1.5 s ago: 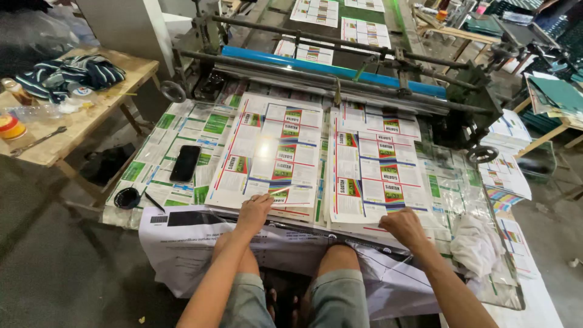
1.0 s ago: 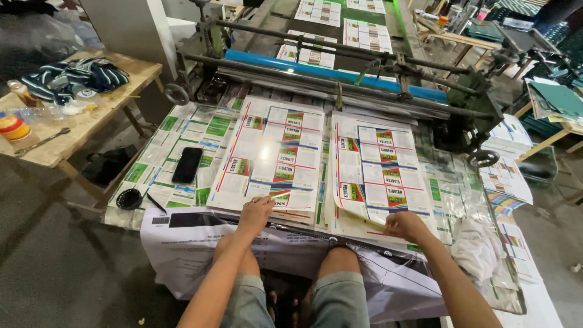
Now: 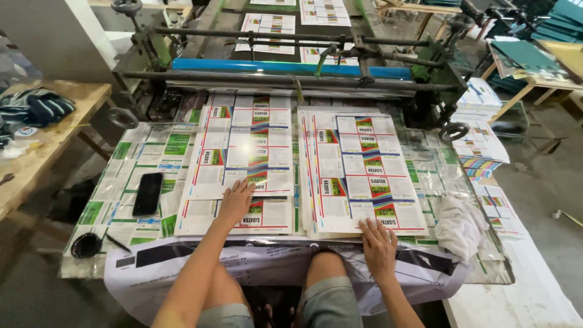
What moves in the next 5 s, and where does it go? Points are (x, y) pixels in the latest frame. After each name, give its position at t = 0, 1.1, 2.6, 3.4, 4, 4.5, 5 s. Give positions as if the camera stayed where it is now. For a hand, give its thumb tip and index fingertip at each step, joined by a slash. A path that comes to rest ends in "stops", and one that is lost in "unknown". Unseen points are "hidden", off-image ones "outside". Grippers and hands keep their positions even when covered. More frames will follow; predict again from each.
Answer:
printed packaging sheet: (242, 146) (249, 111) hidden hidden hidden hidden hidden
printed packaging sheet: (364, 171) (359, 170) (349, 129) hidden hidden hidden hidden
printed packaging sheet: (251, 215) (251, 215) (236, 173) (227, 173) (237, 164) (242, 141) (248, 128)
printed packaging sheet: hidden hidden (358, 191) (350, 170) (352, 164) (354, 164) (353, 155)
left hand: (250, 196)/(253, 184) (246, 233)/(248, 213) (247, 222)/(246, 216) (240, 222)/(245, 213) (240, 223)/(245, 211) (246, 196)/(250, 186) (252, 178)/(256, 168)
right hand: (364, 235)/(362, 221) (353, 241)/(357, 220) (348, 240)/(349, 212) (353, 232)/(362, 227) (357, 235)/(355, 228) (356, 229)/(352, 219) (360, 224)/(359, 214)

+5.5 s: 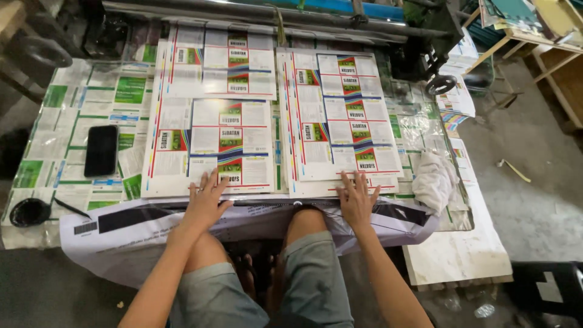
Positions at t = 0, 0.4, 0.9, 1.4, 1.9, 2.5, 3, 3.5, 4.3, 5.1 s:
printed packaging sheet: (344, 113) (336, 112) (339, 86) (348, 78) (348, 78) hidden hidden hidden hidden hidden
printed packaging sheet: (211, 144) (211, 144) (212, 116) (230, 115) (218, 138) (221, 117) (220, 120) (221, 81) (211, 53) (211, 53)
printed packaging sheet: hidden hidden (347, 163) (347, 163) (348, 147) (347, 116) (343, 127) (343, 117) (347, 117) (338, 95)
printed packaging sheet: hidden hidden hidden hidden hidden hidden hidden (216, 153) (216, 153) (199, 121)
left hand: (232, 205)/(227, 176) (229, 199)/(228, 182) (227, 196)/(224, 176) (222, 183)/(224, 180) (220, 179)/(216, 170) (224, 182)/(231, 169) (225, 186)/(230, 175) (229, 149)/(234, 137) (228, 211)/(225, 180) (219, 190)/(224, 179)
right hand: (339, 189)/(344, 172) (335, 187)/(344, 164) (332, 165)/(341, 142) (331, 182)/(341, 154) (343, 196)/(339, 180) (355, 184)/(357, 183) (351, 195)/(348, 184) (348, 190)/(345, 177) (354, 179)/(353, 166) (328, 169)/(335, 146)

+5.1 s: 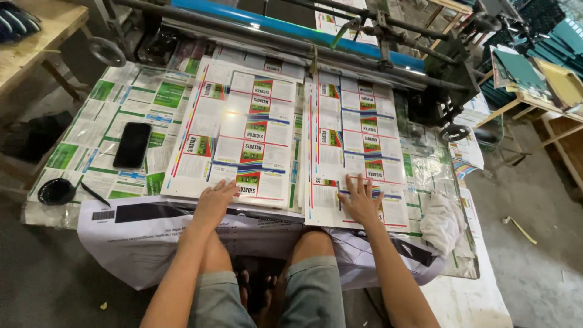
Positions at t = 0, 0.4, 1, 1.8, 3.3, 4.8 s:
printed packaging sheet: (357, 128) (358, 119) (354, 100) hidden hidden hidden
printed packaging sheet: (239, 129) (246, 127) (238, 139) (257, 120) (257, 78) hidden
printed packaging sheet: (355, 206) (355, 206) (359, 165) (366, 158) (357, 122) (348, 85)
printed packaging sheet: hidden hidden hidden (235, 189) (235, 189) (235, 127)
printed packaging sheet: hidden hidden hidden hidden (357, 208) (354, 158)
left hand: (231, 199)/(238, 189) (232, 197)/(236, 189) (236, 189)/(240, 179) (245, 178)/(250, 169) (240, 217)/(242, 187) (229, 187)/(236, 173)
right hand: (338, 195)/(348, 175) (336, 177)/(346, 158) (345, 204)/(344, 191) (351, 222)/(352, 221) (334, 195)/(339, 176) (353, 220)/(348, 204)

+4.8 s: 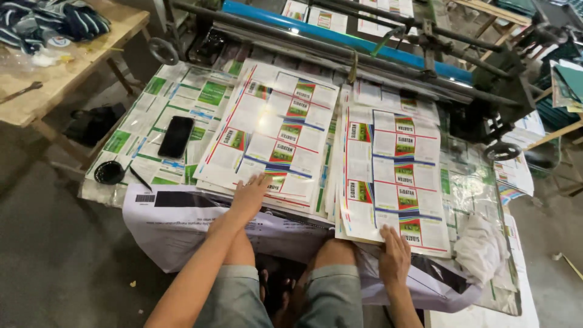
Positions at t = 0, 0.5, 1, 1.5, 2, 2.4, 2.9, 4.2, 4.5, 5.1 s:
printed packaging sheet: (273, 135) (286, 119) (278, 109) (304, 83) (304, 83) hidden hidden hidden hidden hidden
printed packaging sheet: (394, 178) (397, 172) (394, 163) (408, 170) (407, 141) (404, 124) (404, 124) hidden hidden hidden
printed packaging sheet: hidden (291, 166) (291, 166) (291, 166) (292, 145) (290, 137) (289, 140) (296, 106) (292, 100) (294, 89)
printed packaging sheet: hidden hidden hidden hidden (393, 205) (393, 205) (391, 188) (407, 176) (400, 174) (389, 172)
left hand: (260, 192)/(268, 179) (274, 178)/(278, 165) (277, 159)/(280, 141) (271, 209)/(275, 182) (260, 199)/(266, 192) (263, 197)/(267, 192) (263, 182)/(270, 168) (283, 155)/(289, 146) (286, 159)/(290, 144) (275, 219)/(278, 193)
right hand: (385, 243)/(381, 225) (384, 243)/(383, 229) (388, 235)/(385, 223) (373, 235)/(383, 214) (368, 194)/(378, 174) (362, 219)/(380, 192) (389, 251)/(379, 228) (387, 246)/(391, 230) (385, 244)/(387, 229) (384, 231)/(384, 224)

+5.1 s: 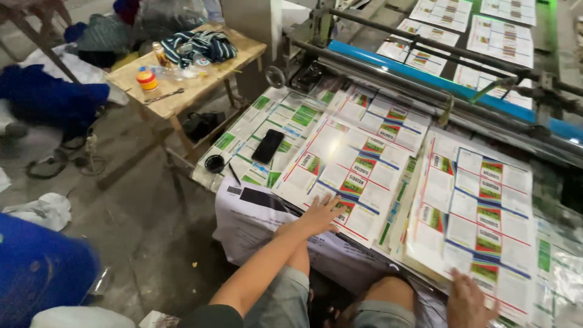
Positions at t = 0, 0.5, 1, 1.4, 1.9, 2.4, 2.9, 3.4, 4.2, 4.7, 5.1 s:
printed packaging sheet: (474, 210) (482, 208) (490, 194) (499, 187) (498, 182) (517, 157) (517, 157) hidden hidden hidden hidden
printed packaging sheet: (342, 173) (342, 173) (363, 158) (368, 158) (361, 157) (374, 154) (366, 157) (366, 149) (373, 129) (381, 125) (392, 113)
printed packaging sheet: hidden hidden hidden hidden (479, 244) (479, 244) (489, 220) (499, 211) (473, 216) (479, 216) (490, 226)
left hand: (337, 232)/(345, 208) (336, 218)/(339, 215) (331, 220)/(345, 207) (335, 218)/(347, 205) (335, 216)/(346, 205) (339, 209)/(347, 202) (334, 215)/(346, 204) (339, 206)/(350, 195) (364, 182)/(369, 172) (373, 196)/(381, 177) (336, 231)/(345, 198)
right hand: (455, 281)/(456, 273) (434, 281)/(451, 261) (437, 259)/(457, 240) (444, 239)/(463, 222) (447, 232)/(467, 218) (445, 283)/(450, 258) (452, 278)/(454, 277) (468, 279)/(473, 272) (463, 295)/(465, 289) (466, 297)/(464, 278) (463, 283)/(464, 273)

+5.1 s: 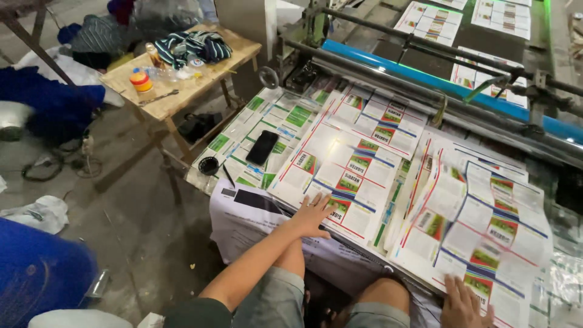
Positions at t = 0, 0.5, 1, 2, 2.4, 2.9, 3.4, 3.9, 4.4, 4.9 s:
printed packaging sheet: (478, 232) (474, 221) (489, 219) (482, 177) (488, 157) (488, 157) hidden hidden hidden hidden
printed packaging sheet: (335, 178) (335, 178) (389, 168) (385, 155) (366, 156) (366, 136) (362, 134) (381, 116) (381, 116) hidden
printed packaging sheet: hidden hidden hidden (449, 253) (465, 235) (465, 229) (468, 219) (482, 219) (477, 220) (477, 187)
left hand: (327, 238)/(336, 204) (322, 232)/(332, 210) (320, 230)/(327, 211) (321, 210)/(332, 200) (328, 204)/(337, 198) (341, 186)/(346, 182) (346, 183)/(357, 170) (332, 238)/(342, 211) (325, 227)/(336, 211) (321, 216)/(332, 204)
right hand: (455, 289)/(456, 279) (473, 284)/(472, 271) (449, 282)/(449, 264) (426, 255)/(447, 234) (432, 283)/(444, 266) (438, 282)/(441, 277) (442, 285)/(444, 273) (464, 285)/(461, 274) (426, 289)/(440, 270) (431, 254)/(446, 233)

